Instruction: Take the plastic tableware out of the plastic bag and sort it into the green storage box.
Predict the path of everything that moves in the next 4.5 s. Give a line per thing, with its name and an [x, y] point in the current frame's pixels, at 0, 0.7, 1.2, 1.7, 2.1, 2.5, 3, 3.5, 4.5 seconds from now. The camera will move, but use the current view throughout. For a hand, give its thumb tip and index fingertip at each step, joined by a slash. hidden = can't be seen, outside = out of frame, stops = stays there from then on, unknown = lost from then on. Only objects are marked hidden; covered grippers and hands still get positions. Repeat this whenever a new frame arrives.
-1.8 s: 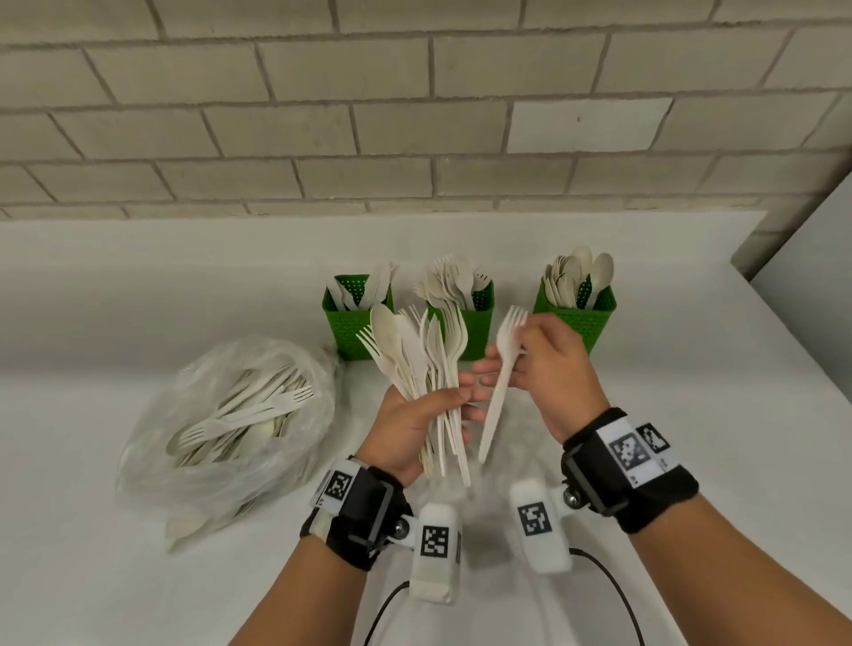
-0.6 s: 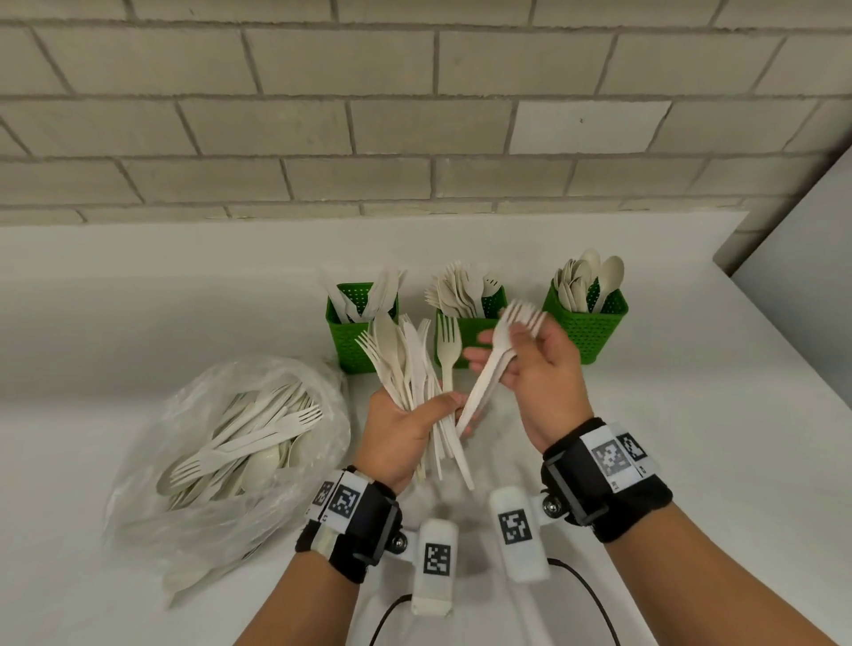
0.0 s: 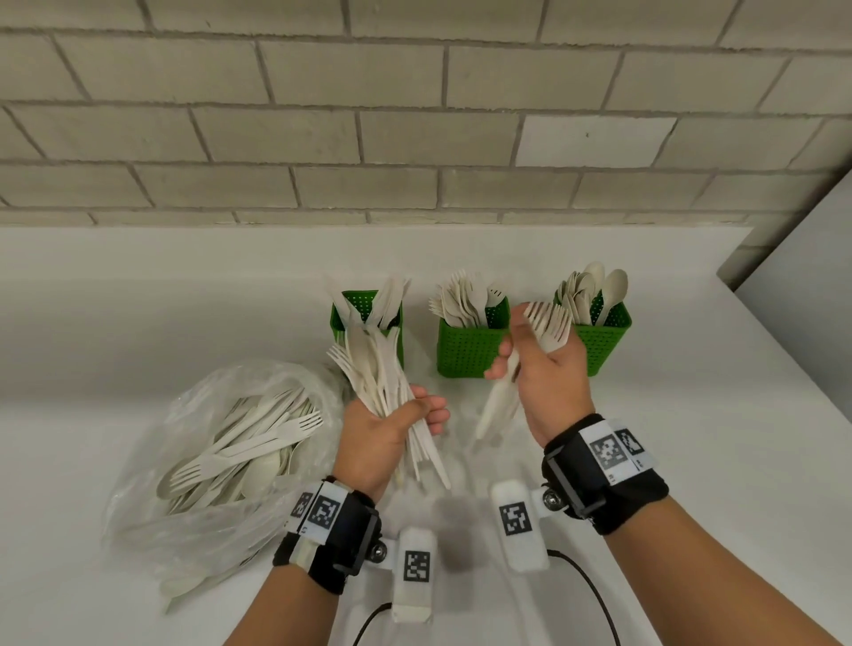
bunch of white plastic cutlery: [383, 380] [393, 361] [392, 349] [401, 351] [392, 355] [380, 365] [387, 366] [390, 366] [397, 352]
few white plastic forks: [522, 357] [524, 258] [494, 278] hidden hidden hidden hidden hidden hidden
white plastic knife: hidden hidden hidden [435, 382] [450, 366] [513, 319] [434, 319] [466, 298] [469, 314]
left hand: [426, 402]/[424, 395] [440, 382]/[437, 373] [436, 366]/[435, 356] [451, 374]/[451, 361] [440, 376]/[445, 362] [432, 389]/[438, 374] [437, 394]/[433, 378] [437, 387]/[433, 394] [441, 366]/[437, 371]
right hand: [514, 317]/[508, 318] [488, 220]/[502, 233] [483, 275]/[468, 258] [435, 307]/[428, 310] [459, 319]/[464, 321] [520, 265]/[521, 268] [393, 350]/[400, 331] [429, 303]/[419, 305] [444, 301]/[433, 307]

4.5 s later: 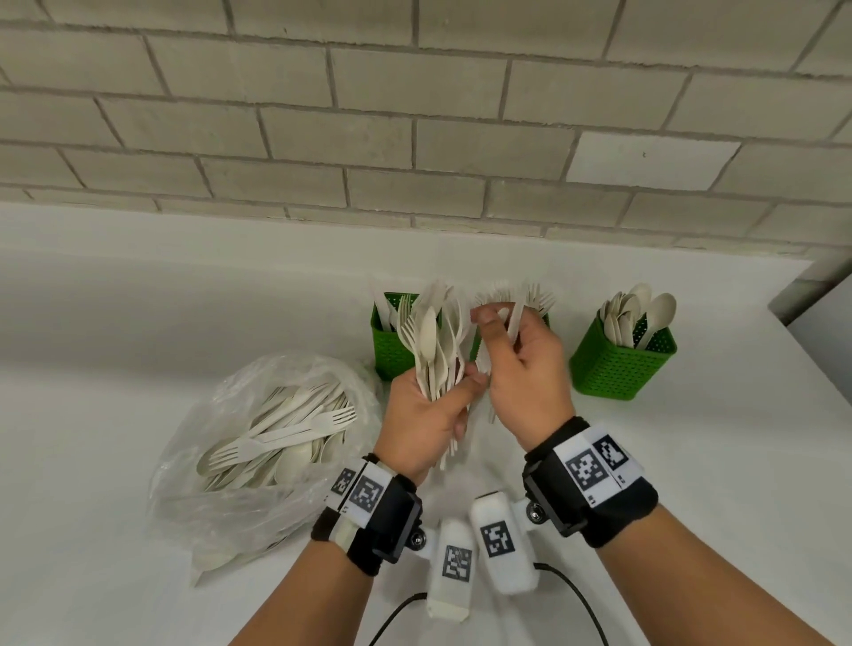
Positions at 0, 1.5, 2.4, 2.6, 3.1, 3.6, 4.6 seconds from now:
bunch of white plastic cutlery: [438, 357] [425, 357] [381, 343] [402, 346] [409, 345] [412, 365] [420, 367]
white plastic knife: [514, 326] [464, 409] hidden hidden hidden hidden hidden
pair of white plastic forks: hidden hidden [416, 365] [434, 368] [439, 352] [505, 329] [580, 273]
left hand: [480, 376]/[477, 380] [458, 381]/[457, 377] [409, 338]/[428, 367] [434, 344]/[438, 381] [431, 343]/[443, 388] [441, 371]/[460, 377] [446, 367]/[469, 361]
right hand: [489, 311]/[479, 316] [456, 421]/[472, 432] [429, 324]/[440, 351] [449, 320]/[470, 339] [452, 331]/[456, 336] [530, 277]/[521, 291] [579, 254]/[571, 238]

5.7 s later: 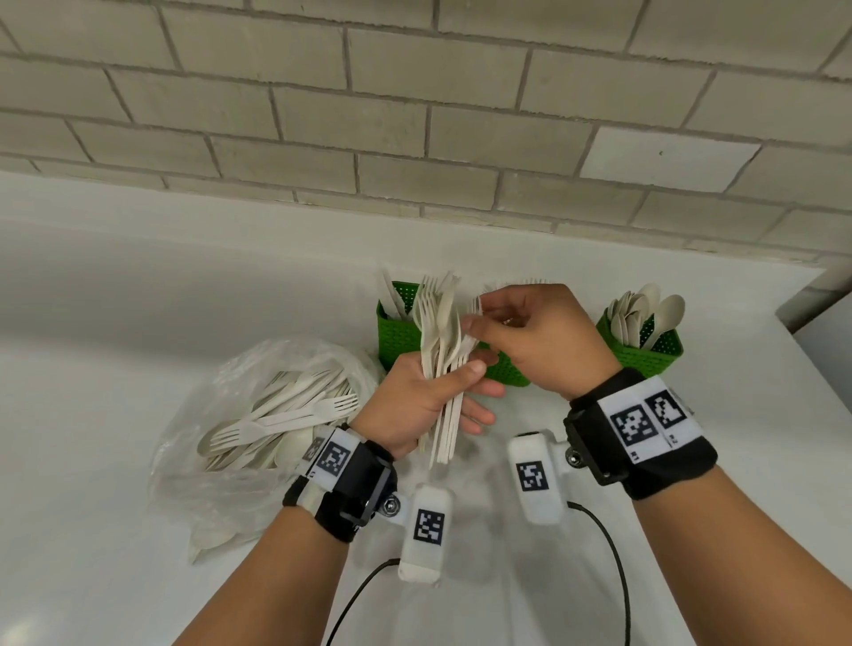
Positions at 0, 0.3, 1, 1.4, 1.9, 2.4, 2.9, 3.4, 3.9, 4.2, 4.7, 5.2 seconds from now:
bunch of white plastic cutlery: [442, 353] [437, 356] [425, 358] [422, 351] [427, 344] [418, 344] [313, 328] [370, 346] [385, 355] [398, 363] [433, 369] [475, 362]
small bunch of white plastic forks: [461, 362] [461, 365] [496, 355] [574, 271] [546, 297] hidden hidden hidden hidden hidden hidden hidden
single white plastic fork: hidden hidden hidden hidden hidden hidden [418, 381] [418, 381] [418, 381] [475, 466] [537, 358] [514, 372]
left hand: [480, 363]/[491, 358] [478, 364]/[494, 363] [461, 362]/[482, 366] [456, 350]/[480, 353] [462, 345]/[487, 348] [451, 343]/[475, 347] [352, 327]/[375, 330] [401, 373]/[425, 350] [410, 367]/[431, 356] [426, 371]/[444, 366] [462, 380]/[478, 375] [502, 377]/[514, 379]
right hand: [462, 315]/[474, 304] [464, 329]/[460, 327] [525, 296]/[517, 291] [575, 242]/[582, 232] [534, 295]/[537, 287] [525, 331]/[507, 296] [455, 412]/[443, 381] [451, 407]/[441, 403] [457, 499]/[459, 446] [497, 487]/[509, 481] [541, 391]/[530, 391] [498, 405]/[506, 435]

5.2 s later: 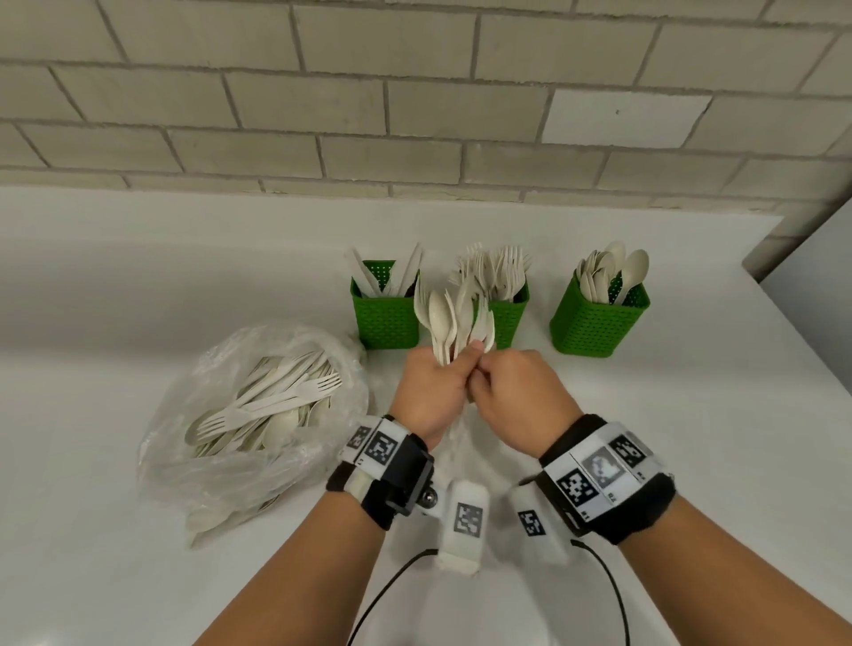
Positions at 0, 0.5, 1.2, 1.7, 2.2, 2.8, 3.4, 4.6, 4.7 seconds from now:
bunch of white plastic cutlery: [449, 329] [432, 326] [441, 327] [444, 319] [383, 307] [418, 287] [433, 304] [438, 293] [456, 296]
stack of white plastic forks: hidden [473, 353] [489, 312] [502, 297] [596, 267] [515, 299] [491, 325] [496, 354] [497, 351]
left hand: [476, 341]/[487, 342] [470, 335]/[490, 339] [463, 338]/[473, 321] [435, 347]/[430, 336] [424, 318]/[411, 334] [443, 295]/[454, 310] [471, 317]/[476, 319] [470, 318]/[482, 313] [498, 326]/[504, 322]
right hand: [474, 368]/[484, 396] [470, 353]/[469, 361] [461, 325]/[459, 328] [451, 312]/[465, 316] [555, 242]/[561, 270] [497, 302]/[484, 314] [468, 336]/[448, 324] [504, 316]/[468, 352] [462, 348]/[458, 353]

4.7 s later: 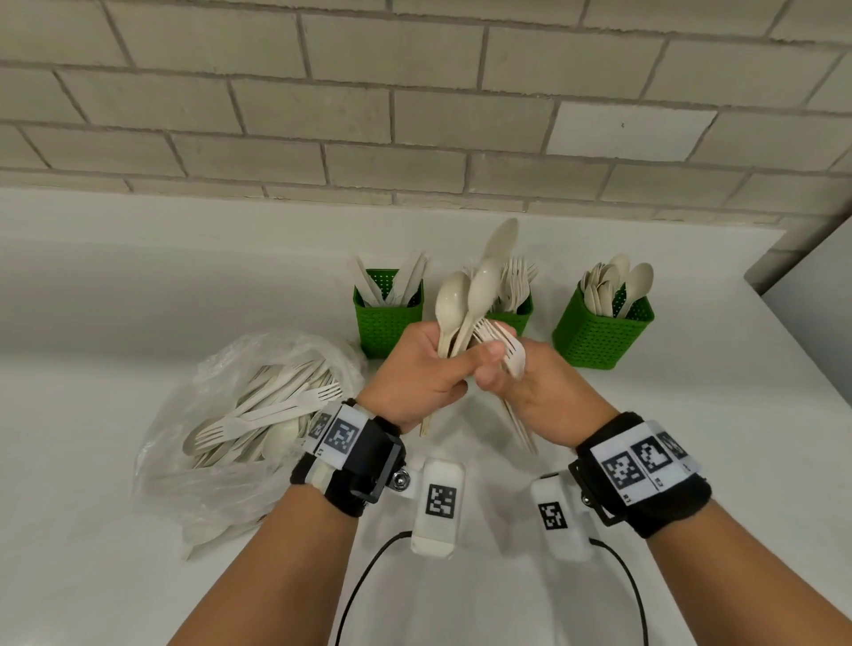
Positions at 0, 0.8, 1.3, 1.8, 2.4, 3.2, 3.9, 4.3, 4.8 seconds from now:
bunch of white plastic cutlery: [462, 309] [454, 347] [413, 291] [424, 290] [467, 297] [514, 314] [499, 331] [489, 341] [494, 377]
stack of white plastic forks: [503, 366] [473, 405] [565, 259] hidden hidden hidden hidden hidden hidden
left hand: [504, 340]/[510, 336] [489, 379]/[488, 365] [441, 303]/[453, 298] [442, 297]/[469, 302] [469, 320]/[482, 348] [497, 353]/[517, 379] [476, 345]/[496, 327] [498, 365]/[508, 323] [495, 360]/[495, 372]
right hand: [468, 363]/[463, 366] [462, 417]/[464, 415] [550, 260]/[552, 269] [502, 294]/[539, 221] [470, 295]/[481, 303] [513, 268]/[520, 263] [520, 267]/[512, 294] [469, 322]/[469, 319] [478, 404]/[478, 325]

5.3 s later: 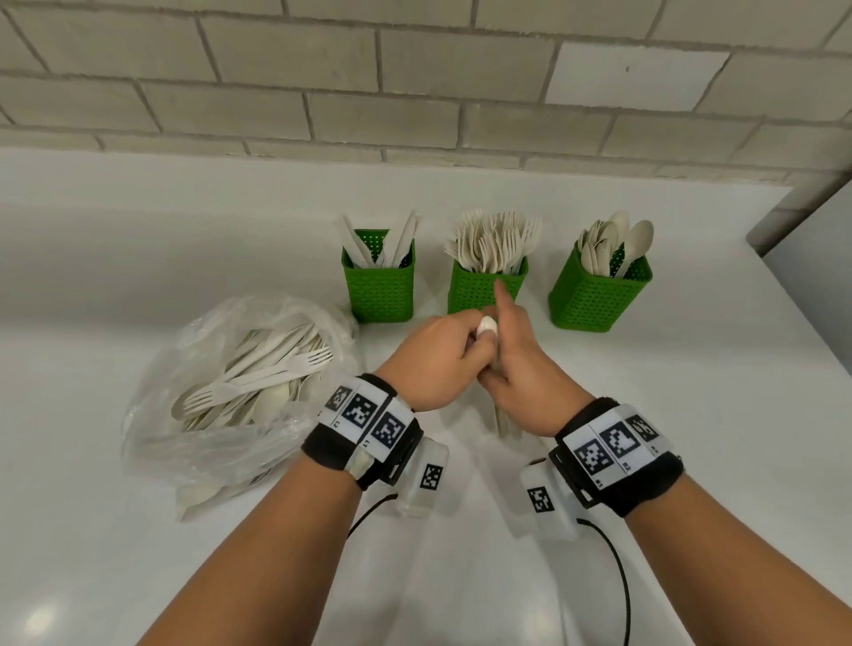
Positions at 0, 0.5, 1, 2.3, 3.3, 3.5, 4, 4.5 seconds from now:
bunch of white plastic cutlery: [490, 349] [486, 347] [564, 304] hidden hidden hidden hidden hidden
clear plastic bag: [240, 400] [240, 400] [240, 400] [240, 400] [263, 383] [257, 381] [237, 393] [223, 425]
handful of mixed white plastic cutlery: [254, 378] [254, 378] [254, 378] [254, 378] [237, 396] [236, 384] [230, 352] [252, 253]
left hand: [489, 332]/[479, 355] [505, 343]/[509, 294] [578, 283]/[596, 258] [576, 240]/[554, 200] [152, 406]/[181, 345] [133, 394]/[166, 351] [113, 410]/[142, 371] [266, 369]/[236, 293]
right hand: [475, 363]/[484, 288] [474, 363]/[473, 374] [556, 312]/[543, 304] [602, 283]/[613, 234] [250, 429]/[221, 394] [241, 408]/[241, 383] [250, 373]/[244, 352] [202, 301]/[199, 274]

